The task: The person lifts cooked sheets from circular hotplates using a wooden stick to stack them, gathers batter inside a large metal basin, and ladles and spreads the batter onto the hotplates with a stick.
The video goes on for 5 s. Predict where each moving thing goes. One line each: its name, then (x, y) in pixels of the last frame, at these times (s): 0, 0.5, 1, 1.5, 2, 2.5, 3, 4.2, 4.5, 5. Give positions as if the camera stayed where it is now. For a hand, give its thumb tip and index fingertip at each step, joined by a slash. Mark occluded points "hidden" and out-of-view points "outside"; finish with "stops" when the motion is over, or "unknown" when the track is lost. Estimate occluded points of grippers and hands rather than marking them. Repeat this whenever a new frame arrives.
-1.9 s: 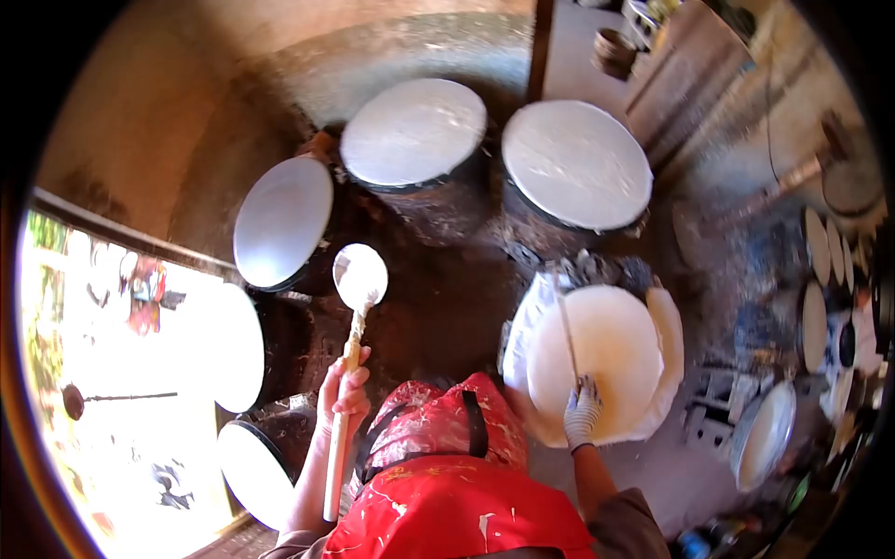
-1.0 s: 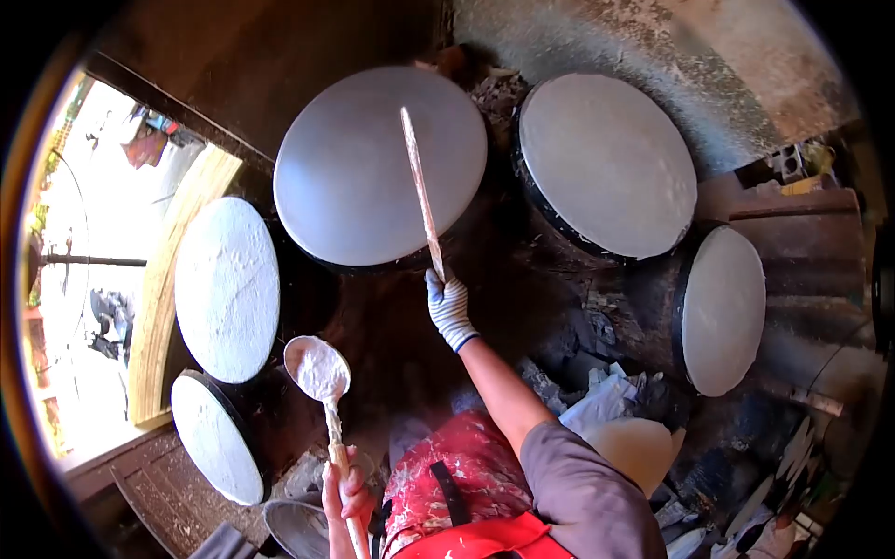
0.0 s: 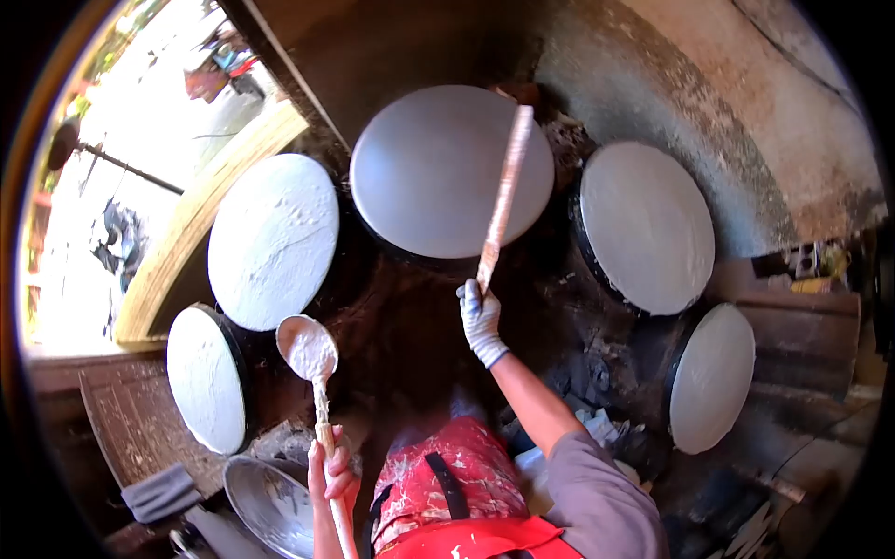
metal ladle with long white handle: (323, 416) (292, 500) (305, 537) (310, 541) (315, 549) (314, 534) (324, 524) (308, 521) outside outside
long flat wooden stick: (503, 203) (295, 175) (334, 445) (335, 434) (345, 449) (289, 516) (293, 515) (308, 528) outside (285, 537)
left hand: (311, 442)/(334, 427) (288, 513)/(300, 498) (308, 546)/(310, 535) (311, 548)/(313, 539) (315, 554)/(318, 545) (308, 529)/(314, 528) (313, 519)/(316, 517) (299, 514)/(305, 509) outside outside
right hand: (469, 282)/(462, 292) (373, 206)/(372, 183) (336, 449)/(351, 446) (349, 434)/(337, 427) (351, 451)/(361, 456) (305, 527)/(302, 516) (308, 531)/(314, 527) (336, 545)/(328, 532) outside outside

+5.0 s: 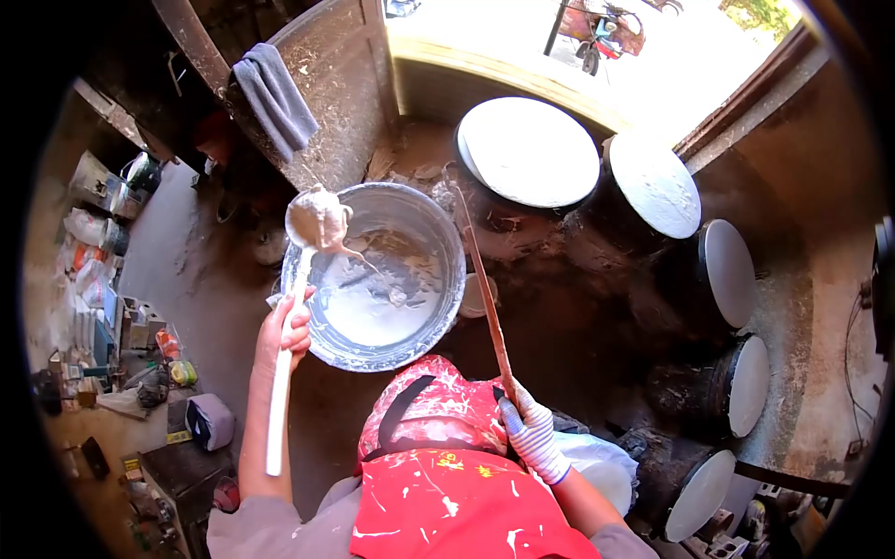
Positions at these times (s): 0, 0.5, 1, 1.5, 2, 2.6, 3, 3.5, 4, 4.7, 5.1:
metal ladle with long white handle: (294, 307) (316, 315) (329, 331) (599, 274) (753, 270) (764, 286) (744, 291) (755, 282) (745, 254) (729, 239) (724, 232)
long flat wooden stick: (487, 293) (453, 264) (497, 280) (708, 380) (769, 380) (764, 328) (738, 325) (730, 325) (744, 285) (742, 307) (751, 306)
left hand: (292, 295)/(313, 292) (314, 305)/(328, 305) (325, 317)/(337, 316) (602, 266)/(604, 278) (759, 268)/(748, 277) (772, 287)/(766, 292) (752, 298)/(748, 298) (749, 283)/(757, 281) (744, 260)/(751, 257) (731, 243)/(734, 238) (726, 236)/(727, 231)
right hand: (503, 405)/(508, 378) (468, 361)/(474, 332) (491, 368)/(494, 350) (676, 417)/(672, 411) (747, 423)/(755, 417) (752, 370)/(757, 366) (716, 346)/(727, 347) (707, 317)/(707, 327) (732, 278)/(732, 287) (728, 303)/(727, 312) (734, 300)/(733, 305)

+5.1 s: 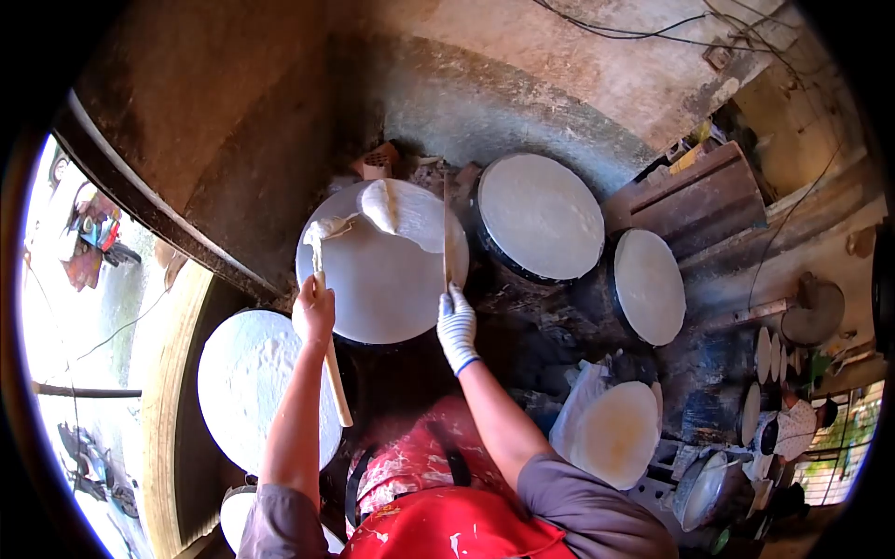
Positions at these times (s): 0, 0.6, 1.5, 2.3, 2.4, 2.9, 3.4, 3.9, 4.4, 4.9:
metal ladle with long white handle: (320, 291) (337, 299) (326, 322) (328, 355) (325, 361) (321, 377) (339, 394) (385, 392) (337, 442) (350, 449)
long flat wooden stick: (447, 240) (392, 244) (375, 254) (380, 258) (385, 271) (390, 276) (410, 265) (452, 295) (363, 351) (405, 364)
left hand: (328, 289)/(318, 274) (345, 299)/(331, 289) (323, 313)/(330, 318) (325, 351)/(328, 346) (323, 357)/(326, 352) (318, 371)/(321, 367) (338, 386)/(340, 383) (391, 395)/(391, 389) (344, 452)/(346, 432) (354, 457)/(356, 439)
right hand: (433, 294)/(439, 283) (415, 287)/(414, 275) (428, 281)/(420, 271) (437, 257)/(427, 252) (451, 262)/(438, 255) (452, 253)/(438, 251) (466, 245)/(455, 241) (516, 306)/(507, 292) (392, 398)/(384, 403) (442, 396)/(436, 403)

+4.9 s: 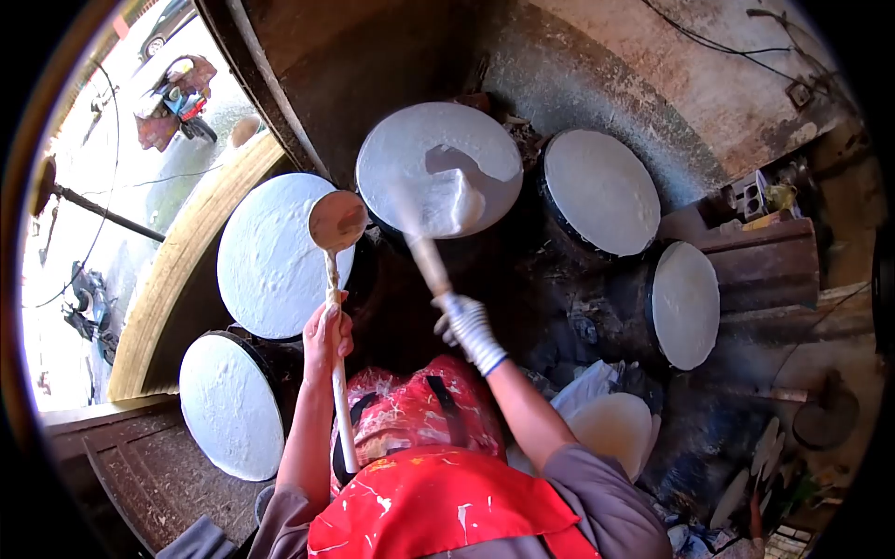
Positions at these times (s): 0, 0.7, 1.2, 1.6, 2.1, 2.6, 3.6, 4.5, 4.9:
metal ladle with long white handle: (333, 300) (401, 296) (424, 295) (419, 291) (379, 284) (368, 284) (395, 259) (426, 234) (333, 177)
long flat wooden stick: (424, 252) (493, 223) (509, 225) (513, 236) (522, 162) (513, 189) (492, 166) (424, 209) (414, 221)
left hand: (332, 307)/(344, 297) (402, 299)/(408, 291) (425, 297)/(429, 290) (421, 298)/(424, 289) (377, 293)/(387, 283) (365, 288)/(377, 280) (395, 264)/(401, 256) (425, 209)/(430, 215) (342, 141)/(360, 139)
right hand: (446, 295)/(437, 306) (536, 259)/(527, 278) (549, 253)/(546, 273) (560, 268)/(555, 288) (550, 226)/(554, 204) (514, 241)/(521, 227) (516, 216)/(517, 204) (447, 279)/(450, 255) (439, 285)/(443, 262)

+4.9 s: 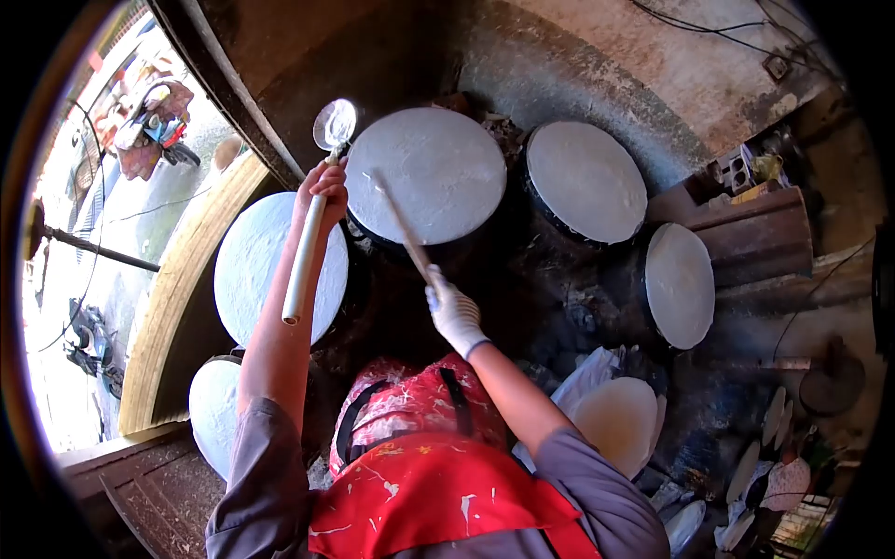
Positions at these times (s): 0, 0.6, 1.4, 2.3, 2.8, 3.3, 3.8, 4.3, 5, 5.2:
metal ladle with long white handle: (319, 196) (252, 223) (281, 225) (574, 276) (553, 264) (578, 302) (616, 383) (532, 412) outside outside
long flat wooden stick: (403, 231) (435, 210) (391, 215) (656, 209) (737, 241) (712, 491) (624, 500) (659, 422) (351, 530) (338, 554)
round thin cooked sheet: (680, 285) (680, 285) (680, 285) (684, 287) (704, 310) (702, 409) (607, 433) (637, 437) hidden hidden
left hand: (323, 159)/(341, 156) (250, 192)/(259, 182) (275, 203)/(301, 199) (572, 278)/(574, 287) (553, 264)/(554, 275) (578, 300)/(576, 311) (619, 382)/(612, 385) (533, 409)/(534, 407) (377, 558)/(381, 554) outside
right hand: (433, 290)/(435, 268) (454, 269)/(461, 242) (410, 282)/(418, 263) (653, 241)/(669, 247) (704, 282)/(704, 295) (704, 458)/(698, 459) (601, 485)/(592, 486) (629, 425)/(614, 423) (394, 536)/(379, 525) outside/(367, 550)

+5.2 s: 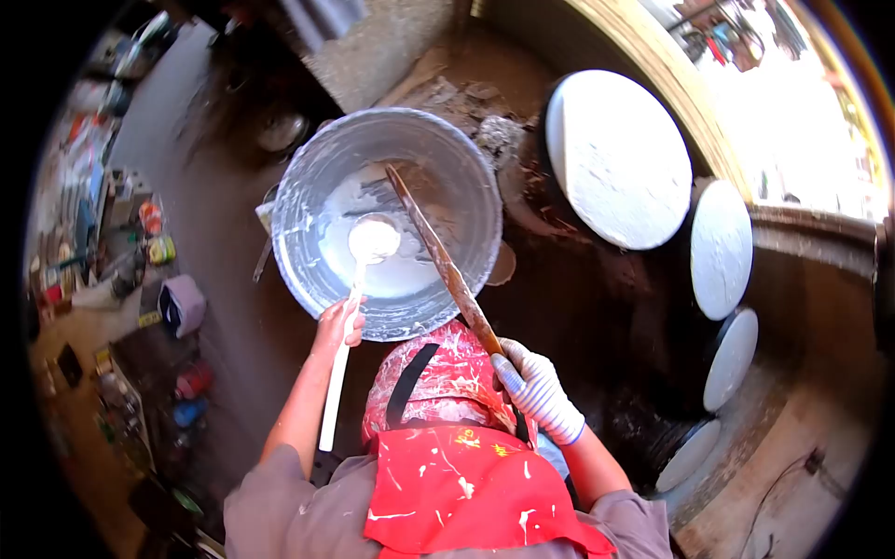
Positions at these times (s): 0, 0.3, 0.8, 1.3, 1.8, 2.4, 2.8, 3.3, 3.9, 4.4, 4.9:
metal ladle with long white handle: (351, 310) (354, 331) (247, 339) (200, 324) (190, 308) (247, 276) (244, 267) (239, 276) (224, 273) (232, 267) (240, 269)
long flat wooden stick: (447, 273) (370, 275) (241, 340) (193, 325) (182, 314) (234, 276) (230, 273) (227, 279) (211, 274) (218, 269) (227, 272)
yellow slotted plastic scraper: (264, 214) (264, 214) (264, 214) (259, 216) (251, 210) (402, 176) (330, 247) (379, 255) (308, 216) (317, 213) (344, 204)
left hand: (353, 300)/(365, 299) (349, 322)/(368, 318) (248, 353)/(258, 334) (197, 335)/(209, 324) (187, 325)/(199, 310) (242, 292)/(259, 283) (239, 286)/(255, 276) (235, 294)/(251, 281) (217, 291)/(234, 281) (226, 287)/(242, 276) (233, 289)/(250, 278)
right hand: (494, 362)/(492, 343) (420, 363)/(413, 368) (268, 323)/(270, 315) (271, 230)/(270, 214) (278, 195)/(291, 180) (414, 163)/(423, 165) (347, 247)/(347, 246) (394, 266)/(392, 257) (315, 228)/(315, 218) (320, 222)/(323, 216) (351, 198)/(353, 195)

